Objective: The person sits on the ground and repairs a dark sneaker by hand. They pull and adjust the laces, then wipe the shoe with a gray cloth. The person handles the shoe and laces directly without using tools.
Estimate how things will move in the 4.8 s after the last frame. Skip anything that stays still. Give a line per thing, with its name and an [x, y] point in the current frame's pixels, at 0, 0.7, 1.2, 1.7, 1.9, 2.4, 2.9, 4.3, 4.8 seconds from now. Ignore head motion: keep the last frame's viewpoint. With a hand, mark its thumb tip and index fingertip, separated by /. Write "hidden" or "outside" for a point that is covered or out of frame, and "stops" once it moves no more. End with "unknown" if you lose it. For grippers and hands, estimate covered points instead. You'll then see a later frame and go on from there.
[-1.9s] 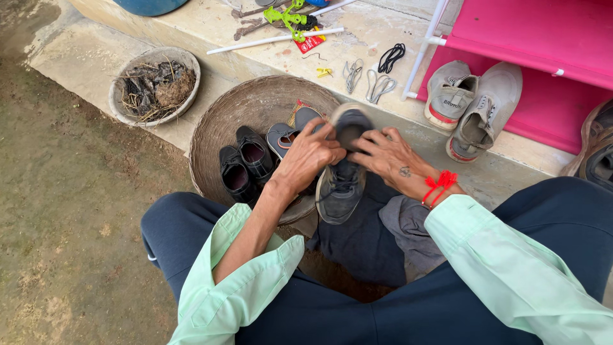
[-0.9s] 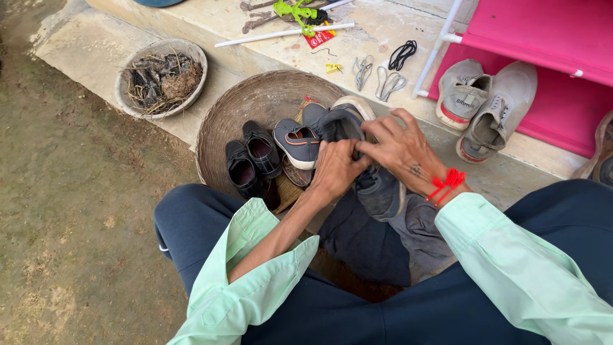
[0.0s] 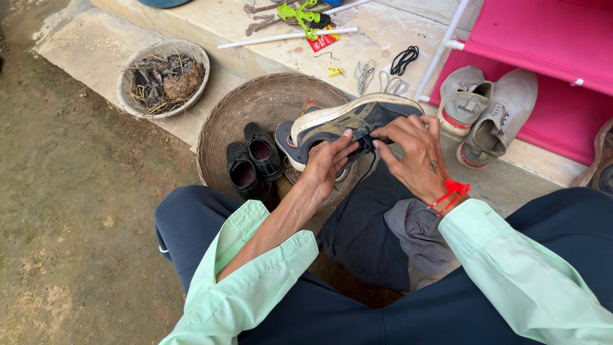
left hand: [348, 132]/[347, 141] [351, 137]/[352, 145] [357, 137]/[359, 146] [347, 131]/[348, 141] [362, 140]/[364, 143] [351, 131]/[354, 141] [353, 134]/[356, 141] [352, 131]/[355, 141] [363, 139]/[364, 150]
right hand: [376, 144]/[375, 136] [368, 152]/[374, 152] [369, 148]/[373, 147] [367, 149]/[373, 154] [373, 142]/[373, 147] [374, 147]/[376, 156] [369, 152]/[372, 154] [382, 157]/[382, 166] [373, 146]/[376, 157]

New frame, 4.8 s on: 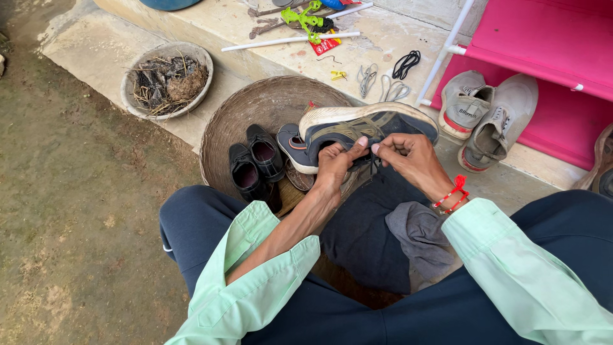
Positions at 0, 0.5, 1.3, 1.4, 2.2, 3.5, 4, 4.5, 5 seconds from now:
dark gray sneaker with white sole and black laces: [365, 129] [355, 123] [362, 129] [361, 129] [341, 121] [364, 132] [362, 132] [354, 131] [352, 129]
left hand: [365, 140]/[366, 151] [357, 134]/[359, 142] [362, 140]/[365, 146] [360, 138]/[363, 146] [333, 124]/[332, 134] [356, 137]/[361, 143] [364, 140]/[361, 143] stops
right hand: [375, 147]/[378, 158] [372, 151]/[376, 165] [378, 149]/[376, 157] [377, 149]/[374, 158] [380, 172]/[381, 181] [378, 148]/[382, 154] [373, 151]/[378, 154] [371, 155]/[377, 158] [373, 153]/[374, 158]

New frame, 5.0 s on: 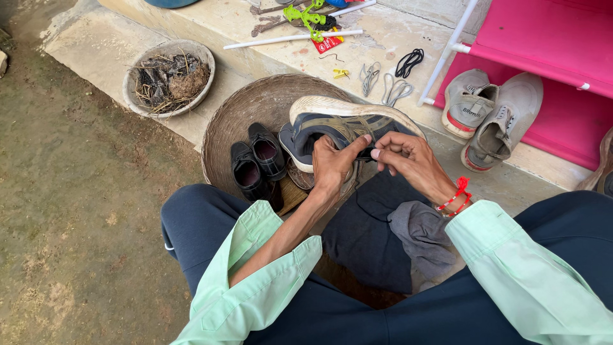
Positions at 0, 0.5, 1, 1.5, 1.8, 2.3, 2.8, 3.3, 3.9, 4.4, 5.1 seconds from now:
dark gray sneaker with white sole and black laces: [353, 127] [354, 128] [345, 126] [349, 124] [350, 123] [351, 124] [329, 120] [339, 120] [344, 123] stops
left hand: [366, 138]/[364, 140] [369, 140]/[368, 142] [350, 128]/[349, 128] [368, 138]/[362, 140] [370, 138]/[365, 142] [371, 142]/[366, 144] [342, 125]/[338, 127] [356, 131]/[352, 132] [361, 133]/[357, 135] [368, 140]/[362, 142] [362, 130]/[361, 135]
right hand: [375, 152]/[376, 157] [373, 151]/[376, 159] [370, 159]/[375, 167] [377, 146]/[381, 150] [376, 148]/[381, 152] [380, 152]/[383, 154] [371, 172]/[371, 176] [376, 143]/[380, 148] [377, 155]/[379, 160] [378, 150]/[382, 151] [373, 150]/[379, 148]

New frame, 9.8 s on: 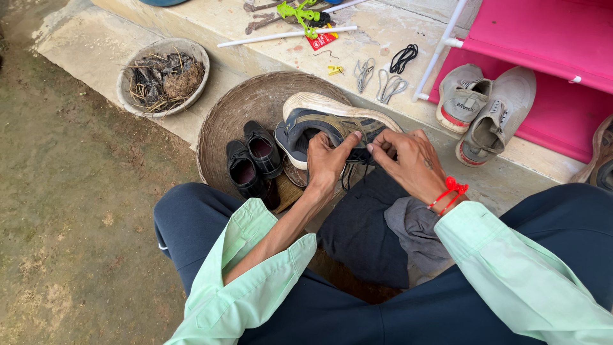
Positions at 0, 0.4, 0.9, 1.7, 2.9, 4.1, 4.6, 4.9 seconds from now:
left hand: [357, 134]/[355, 137] [360, 134]/[358, 136] [361, 136]/[359, 140] [360, 134]/[359, 136] [363, 136]/[360, 138] [360, 135]/[358, 136] [346, 124]/[347, 128] [336, 121]/[336, 126]
right hand: [369, 148]/[378, 153] [373, 153]/[378, 155] [368, 155]/[379, 155] [376, 150]/[380, 155] [371, 155]/[381, 154] [377, 149]/[380, 148] [395, 125]/[394, 128] [388, 132]/[391, 137]

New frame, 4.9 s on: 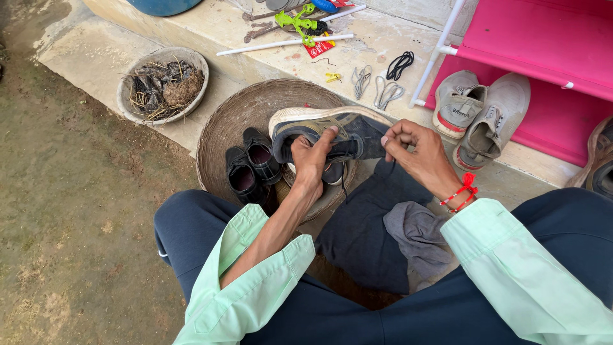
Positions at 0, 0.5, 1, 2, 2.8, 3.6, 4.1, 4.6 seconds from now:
dark gray sneaker with white sole and black laces: [332, 134] [327, 126] [336, 129] [345, 135] [340, 133] stops
left hand: [334, 129]/[333, 133] [321, 123]/[322, 124] [331, 123]/[336, 126] [354, 137]/[355, 133] [354, 136]/[355, 135] [352, 140]/[353, 139] [356, 142]/[356, 140] [362, 142]/[357, 144]
right hand: [384, 140]/[388, 144] [378, 161]/[380, 156] [378, 151]/[379, 146] [369, 157]/[377, 156] [368, 157]/[376, 158] [374, 153]/[378, 158] stops

